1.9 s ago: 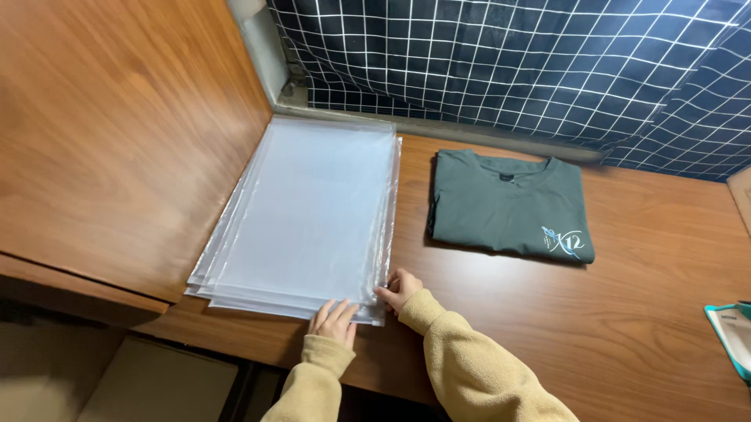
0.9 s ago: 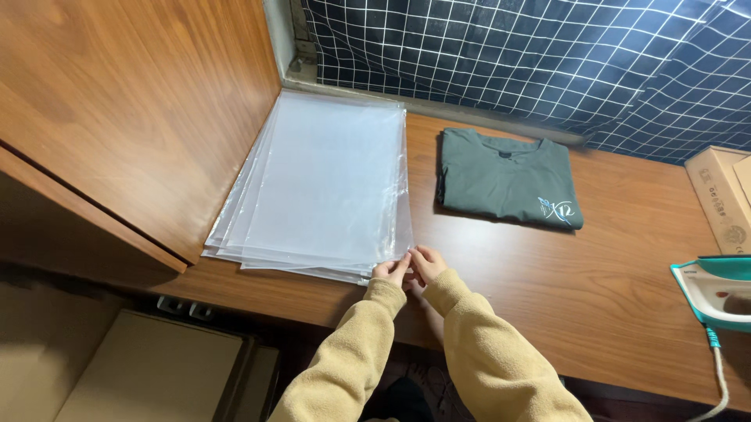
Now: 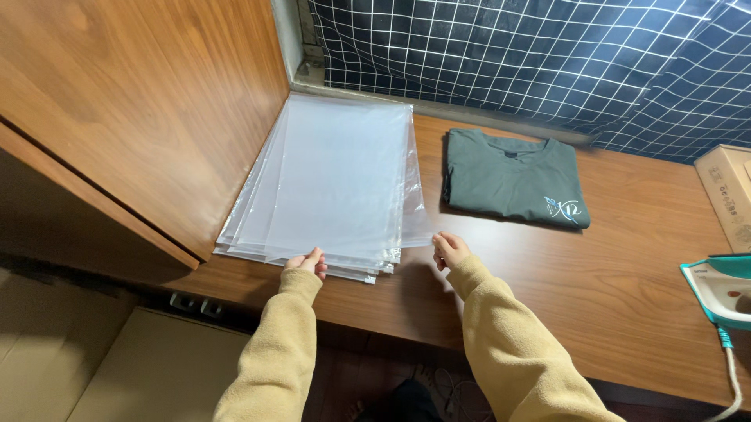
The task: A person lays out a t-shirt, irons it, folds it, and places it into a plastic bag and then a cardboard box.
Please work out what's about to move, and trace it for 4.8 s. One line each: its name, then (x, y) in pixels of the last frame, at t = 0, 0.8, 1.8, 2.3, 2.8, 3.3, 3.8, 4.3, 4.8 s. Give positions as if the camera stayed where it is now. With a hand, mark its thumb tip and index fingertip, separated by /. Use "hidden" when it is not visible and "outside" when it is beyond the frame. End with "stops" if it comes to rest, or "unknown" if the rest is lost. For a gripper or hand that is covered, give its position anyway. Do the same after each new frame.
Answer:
clear plastic zip bag: (346, 178) (354, 177) (366, 191) (367, 190) (366, 182) (372, 167) (380, 152) (381, 156) (376, 159)
folded dark green t-shirt: (514, 179) (514, 179) (514, 179) (514, 179) (514, 179) (514, 179) (514, 179) (523, 178) (559, 220)
left hand: (321, 255)/(322, 262) (290, 265)/(294, 272) (418, 266)/(408, 248) (421, 281)/(420, 245) (397, 231)/(411, 213) (400, 232)/(417, 211) (397, 202)/(416, 181) (393, 200)/(411, 185) (409, 203)/(423, 190)
right hand: (434, 242)/(435, 254) (452, 230)/(447, 238) (434, 218)/(438, 223) (427, 231)/(436, 230) (426, 237)/(432, 211) (424, 205)/(424, 205) (492, 225)/(471, 196) (478, 221)/(463, 191) (533, 231)/(536, 211)

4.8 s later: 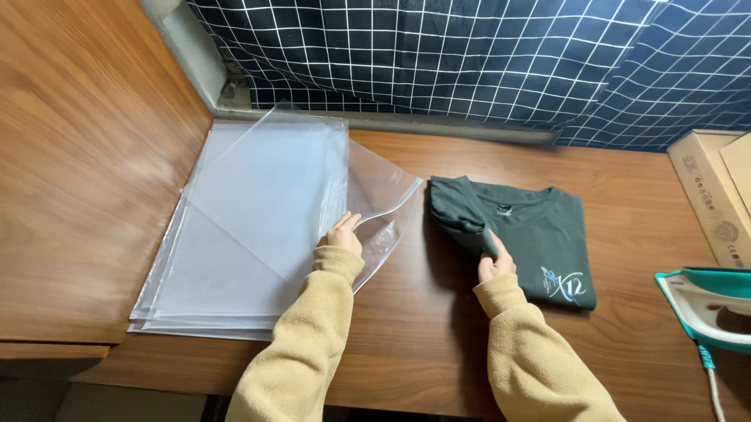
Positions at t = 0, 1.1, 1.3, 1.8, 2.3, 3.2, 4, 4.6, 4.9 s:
clear plastic zip bag: (303, 197) (283, 218) (286, 214) (289, 212) (289, 210) (291, 219) (297, 209) (294, 203) (288, 201)
folded dark green t-shirt: (516, 240) (452, 273) (447, 279) (438, 276) (439, 285) (425, 295) (408, 271) (397, 253) (400, 252)
left hand: (346, 242)/(362, 224) (384, 258)/(386, 230) (389, 245)/(386, 215) (396, 216)/(393, 195) (394, 216)/(399, 198) (401, 266)/(407, 237) (383, 280)/(385, 249) (376, 265)/(376, 234) (390, 247)/(394, 211)
right hand: (489, 257)/(490, 232) (377, 313)/(367, 295) (438, 234)/(434, 223) (419, 223)/(429, 217) (415, 232)/(405, 224) (397, 250)/(400, 239) (389, 230)/(388, 214) (400, 229)/(400, 215) (472, 281)/(506, 276)

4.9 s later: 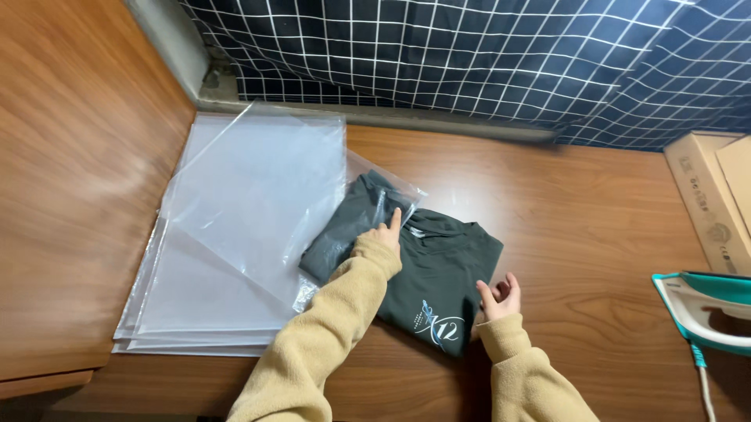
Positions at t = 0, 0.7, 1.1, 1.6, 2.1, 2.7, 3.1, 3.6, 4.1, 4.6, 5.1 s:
folded dark green t-shirt: (405, 260) (398, 263) (385, 259) (370, 238) (377, 242) (363, 234) (359, 241) (321, 216) (307, 213) (305, 216) (297, 215)
left hand: (394, 255)/(398, 217) (398, 246)/(405, 220) (399, 240)/(399, 227) (421, 354)/(427, 329) (434, 314)/(423, 291) (391, 334)/(383, 329) (353, 268)/(352, 248) (368, 265)/(368, 244) (387, 255)/(386, 243) (381, 265)/(388, 243) (383, 267)/(391, 245)
right hand: (477, 288)/(510, 281) (456, 299)/(470, 301) (426, 278)/(440, 288) (421, 258)/(417, 274) (434, 278)/(451, 284) (425, 260)/(429, 254) (410, 266)/(422, 262) (373, 255)/(386, 258) (354, 247)/(362, 232) (357, 244)/(348, 228) (354, 247)/(349, 235)

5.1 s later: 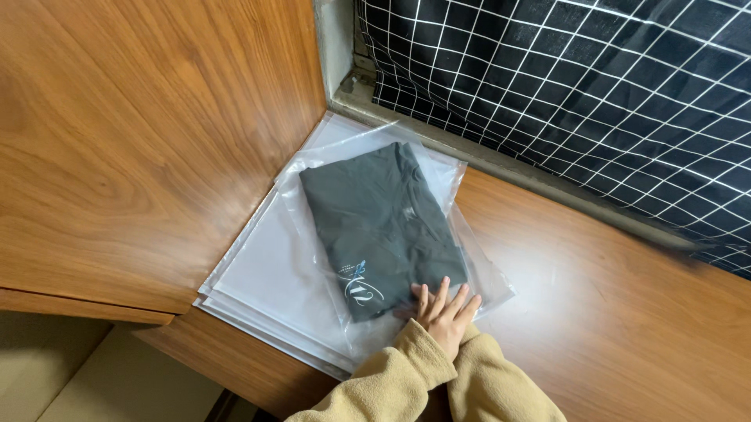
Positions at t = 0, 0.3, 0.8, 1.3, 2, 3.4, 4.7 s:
clear plastic zip bag: (387, 240) (386, 238) (386, 241) (390, 246) (381, 242) (339, 237) (330, 227)
folded dark green t-shirt: (380, 230) (378, 206) (366, 204) stops
left hand: (464, 326)/(479, 306) (452, 323)/(472, 302) (370, 362)/(341, 320) (342, 364)/(346, 370) (302, 347)/(309, 356) (210, 286)/(251, 282) outside
right hand: (429, 285)/(427, 270) (422, 280)/(421, 259) (444, 347)/(433, 364) (350, 361)/(349, 368) (410, 322)/(408, 335) (390, 311)/(404, 288) (109, 386)/(104, 380)

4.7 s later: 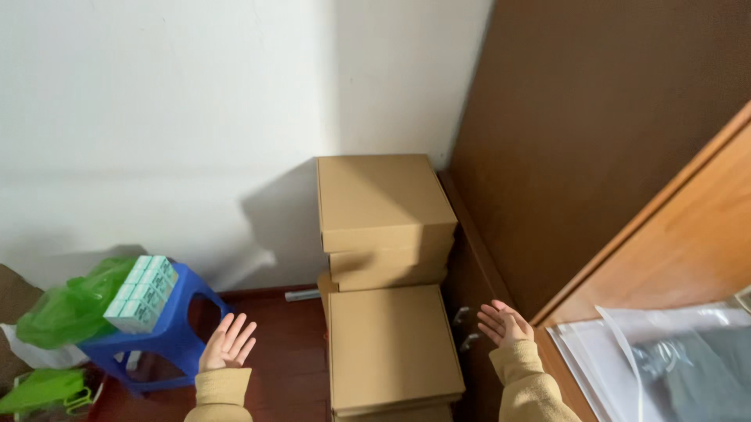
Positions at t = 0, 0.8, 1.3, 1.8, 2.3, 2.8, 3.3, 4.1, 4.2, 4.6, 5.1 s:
brown cardboard box with hinged lid: (383, 202) (383, 202) (381, 203) (383, 201) (371, 201) (370, 302) outside outside outside outside outside
left hand: (223, 336)/(233, 323) (295, 225)/(295, 222) (324, 228)/(317, 229) (322, 223)/(314, 222) (297, 218)/(288, 212) (261, 298)/(268, 276) (382, 420)/(394, 378) outside outside outside outside
right hand: (503, 317)/(495, 311) (452, 202)/(455, 198) (448, 204)/(449, 199) (448, 214)/(453, 217) (449, 223)/(457, 224) (478, 399)/(492, 388) outside outside outside outside outside

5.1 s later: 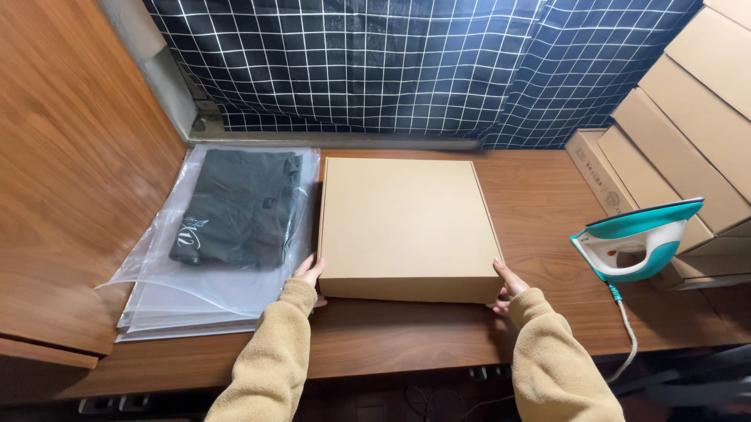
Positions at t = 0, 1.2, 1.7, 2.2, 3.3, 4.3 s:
brown cardboard box with hinged lid: (407, 227) (404, 228) (408, 232) (411, 234) (384, 248) (410, 178)
left hand: (325, 264)/(314, 260) (315, 269)/(307, 265) (307, 261)/(312, 270) (318, 293)/(313, 249) (276, 229)/(290, 231) (332, 157)/(326, 149)
right hand: (497, 266)/(504, 279) (490, 266)/(495, 268) (514, 262)/(505, 261) (533, 290)/(531, 261) (573, 229)/(585, 222) (496, 157)/(494, 163)

